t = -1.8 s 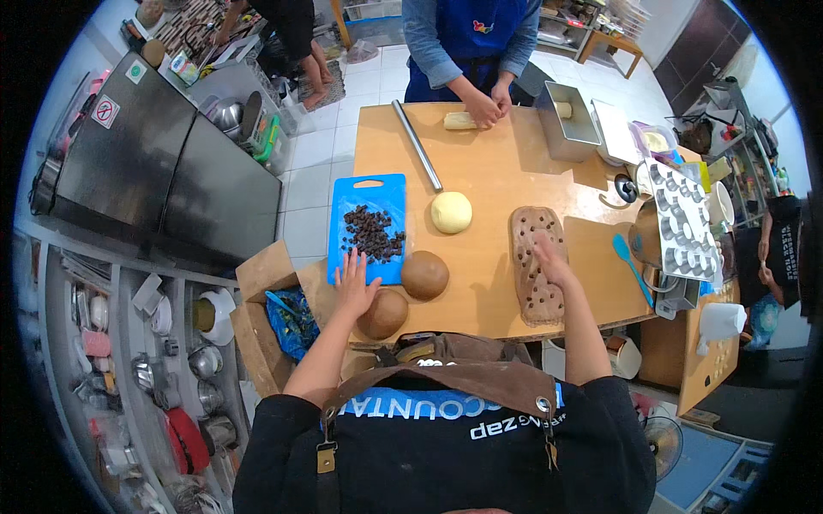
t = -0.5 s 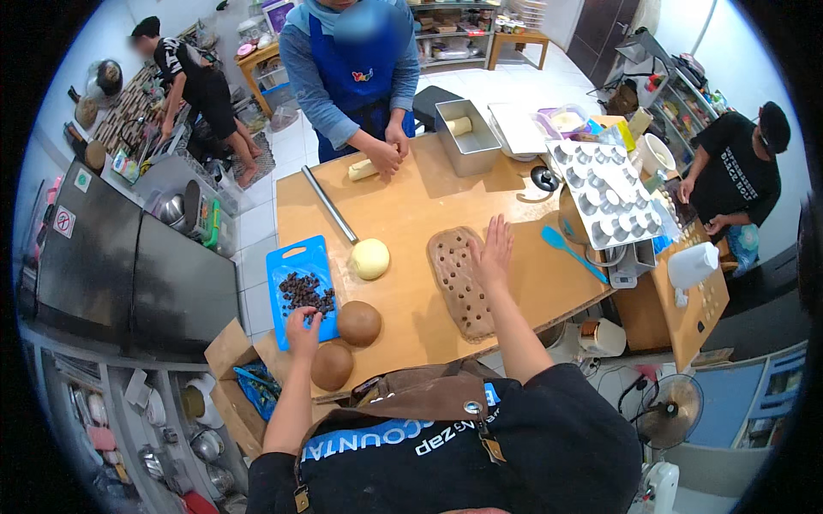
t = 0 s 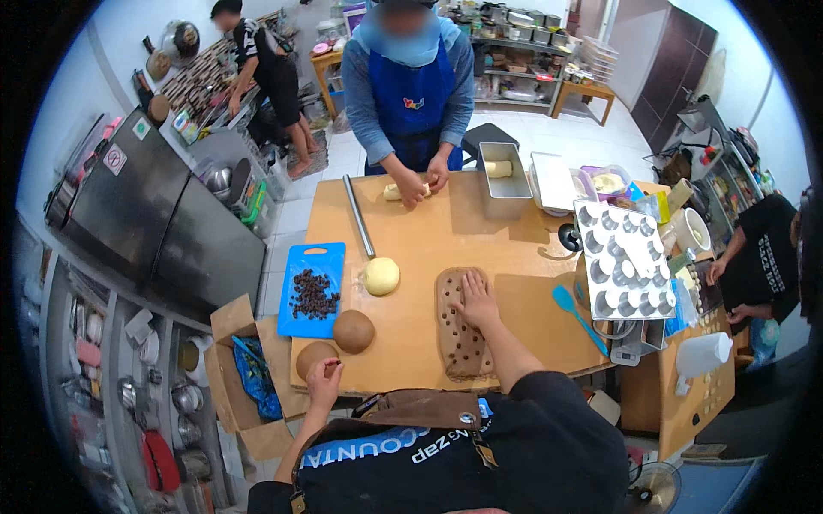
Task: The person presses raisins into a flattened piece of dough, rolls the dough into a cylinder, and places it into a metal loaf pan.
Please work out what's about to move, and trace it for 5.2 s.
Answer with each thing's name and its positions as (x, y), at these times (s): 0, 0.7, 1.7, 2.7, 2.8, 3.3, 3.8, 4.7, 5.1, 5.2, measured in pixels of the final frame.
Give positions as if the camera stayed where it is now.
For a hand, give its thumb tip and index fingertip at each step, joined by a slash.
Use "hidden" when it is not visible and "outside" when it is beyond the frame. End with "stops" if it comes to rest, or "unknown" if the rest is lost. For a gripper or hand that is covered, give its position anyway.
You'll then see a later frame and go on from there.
small pinch of dark raisins: (337, 364) (425, 343) hidden hidden hidden hidden hidden hidden hidden hidden
small pinch of dark raisins: hidden hidden hidden hidden hidden (313, 294) (405, 328) (473, 302) (468, 302) (473, 297)
left hand: (342, 367)/(335, 363) (431, 363)/(423, 343) (356, 394)/(338, 375) (323, 300)/(321, 290) (320, 300)/(320, 292) (316, 298)/(315, 293) (404, 330)/(404, 325) (372, 377)/(367, 367) (376, 383)/(370, 372) (377, 382)/(372, 372)
right hand: (453, 299)/(466, 274) (439, 330)/(426, 337) (459, 299)/(470, 273) (499, 368)/(521, 357) (498, 373)/(520, 360) (484, 360)/(499, 347) (424, 318)/(407, 318) (471, 304)/(468, 302) stops

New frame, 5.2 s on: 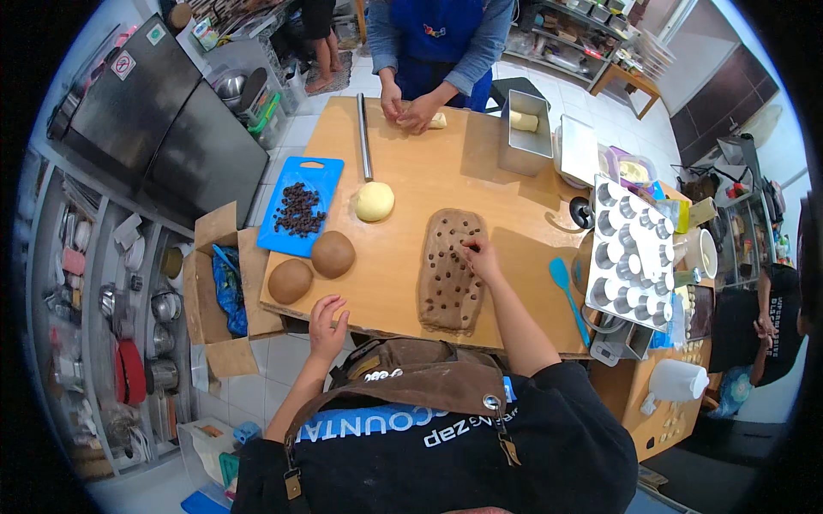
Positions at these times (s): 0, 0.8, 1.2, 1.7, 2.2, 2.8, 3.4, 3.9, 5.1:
left hand: (346, 314)/(343, 302) (353, 317)/(350, 306) (345, 321)/(342, 311) (345, 318)/(345, 307) (345, 316)/(344, 306) (355, 307)/(355, 296) (352, 311)/(351, 301) (352, 316)/(352, 307) (349, 331)/(349, 320)
right hand: (464, 249)/(463, 245) (478, 252)/(472, 243) (467, 248)/(460, 239) (466, 242)/(465, 230) (483, 214)/(481, 207) (467, 245)/(478, 222) (495, 247)/(504, 232) (475, 272)/(485, 254) (468, 258)/(470, 254)

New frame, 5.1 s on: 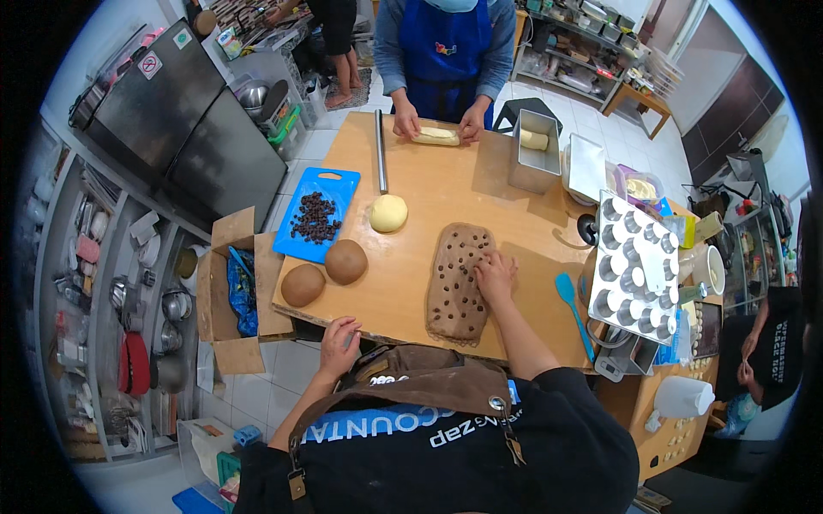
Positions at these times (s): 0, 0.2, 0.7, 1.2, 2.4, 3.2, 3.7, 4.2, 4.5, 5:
small pinch of dark raisins: hidden hidden hidden hidden hidden hidden (318, 228) (384, 287) (445, 288) hidden
left hand: (358, 335)/(358, 325) (357, 335)/(356, 325) (357, 334)/(356, 325) (355, 337)/(355, 327) (343, 326)/(343, 316) (316, 243)/(320, 226) (319, 238)/(322, 232) (382, 301)/(384, 292) (394, 301)/(396, 270) (353, 329)/(343, 309)
right hand: (477, 271)/(478, 267) (476, 274)/(478, 270) (461, 279)/(462, 272) (466, 272)/(465, 265) (429, 315)/(439, 284) (450, 304)/(474, 286) (462, 332)/(488, 320) (385, 290)/(383, 284) (443, 290)/(447, 279) (468, 295)/(478, 270)

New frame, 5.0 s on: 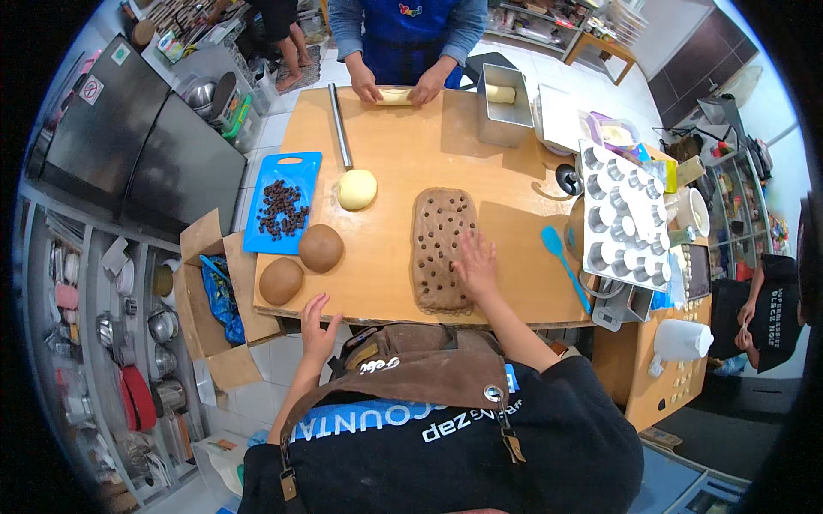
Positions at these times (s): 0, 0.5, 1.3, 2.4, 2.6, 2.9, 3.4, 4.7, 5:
left hand: (341, 318)/(327, 299) (341, 323)/(331, 305) (349, 323)/(339, 303) (332, 320)/(323, 305) (316, 306)/(309, 290) (296, 297)/(290, 280) (264, 307)/(258, 290) (290, 217)/(297, 201) (289, 215)/(293, 211)
right hand: (453, 263)/(460, 235) (458, 265)/(455, 261) (438, 272)/(441, 239) (444, 259)/(454, 231) (442, 235)/(460, 205) (431, 204)/(455, 178) (423, 219)/(441, 199) (453, 280)/(477, 263) (481, 313)/(506, 305)

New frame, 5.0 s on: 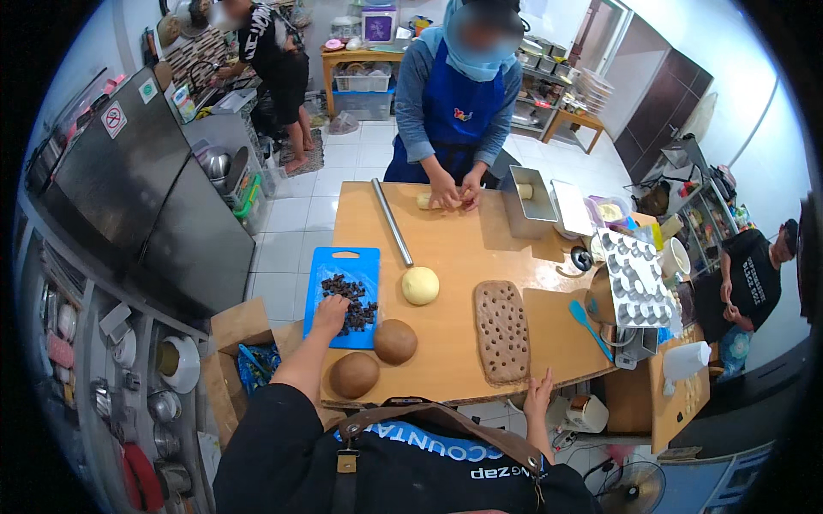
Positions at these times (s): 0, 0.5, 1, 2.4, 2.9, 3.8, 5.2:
small pinch of dark raisins: (342, 302) (396, 331) (462, 363) hidden hidden hidden hidden
left hand: (343, 308)/(346, 304) (419, 334)/(421, 326) (469, 372)/(467, 354) (418, 433)/(405, 422) (422, 430)/(411, 419) (420, 444)/(408, 433) (352, 354)/(340, 334)
right hand: (532, 379)/(549, 370) (478, 350)/(474, 346) (464, 360)/(456, 357) (493, 294)/(484, 291) (500, 329)/(496, 311) (495, 349)/(493, 323) (487, 354)/(500, 326)

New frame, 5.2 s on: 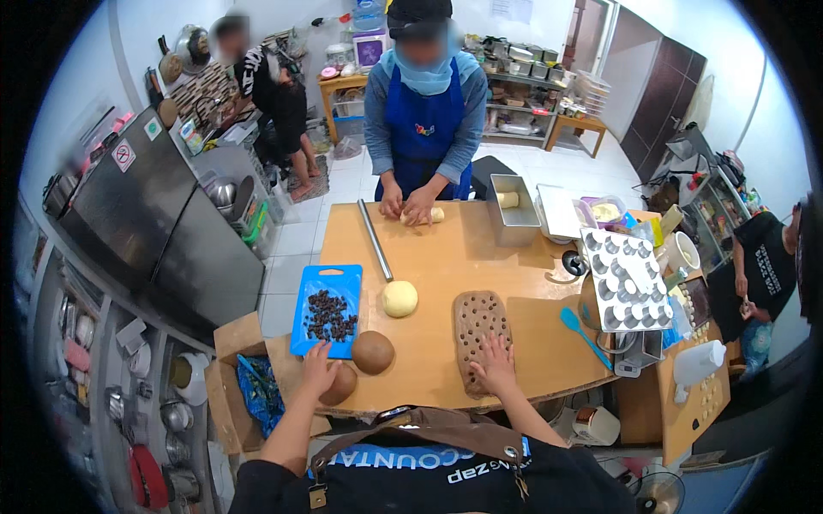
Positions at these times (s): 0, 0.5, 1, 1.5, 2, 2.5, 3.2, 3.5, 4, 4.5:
small pinch of dark raisins: hidden hidden (336, 326) (347, 320) (461, 374) (486, 382) hidden hidden hidden hidden
left hand: (339, 363)/(328, 343) (337, 342)/(340, 329) (336, 339)/(340, 331) (351, 322)/(351, 312) (467, 383)/(465, 375) (486, 389)/(485, 380) (479, 371)/(481, 367) (480, 377)/(486, 363) (487, 406)/(495, 379) (485, 406)/(492, 379)
right hand: (472, 365)/(485, 336) (474, 386)/(487, 364) (467, 381)/(485, 357) (449, 360)/(450, 350) (465, 378)/(457, 374) (490, 382)/(487, 377) (494, 385)/(486, 379) (504, 384)/(496, 370) (515, 370)/(511, 353) (507, 395)/(507, 368)

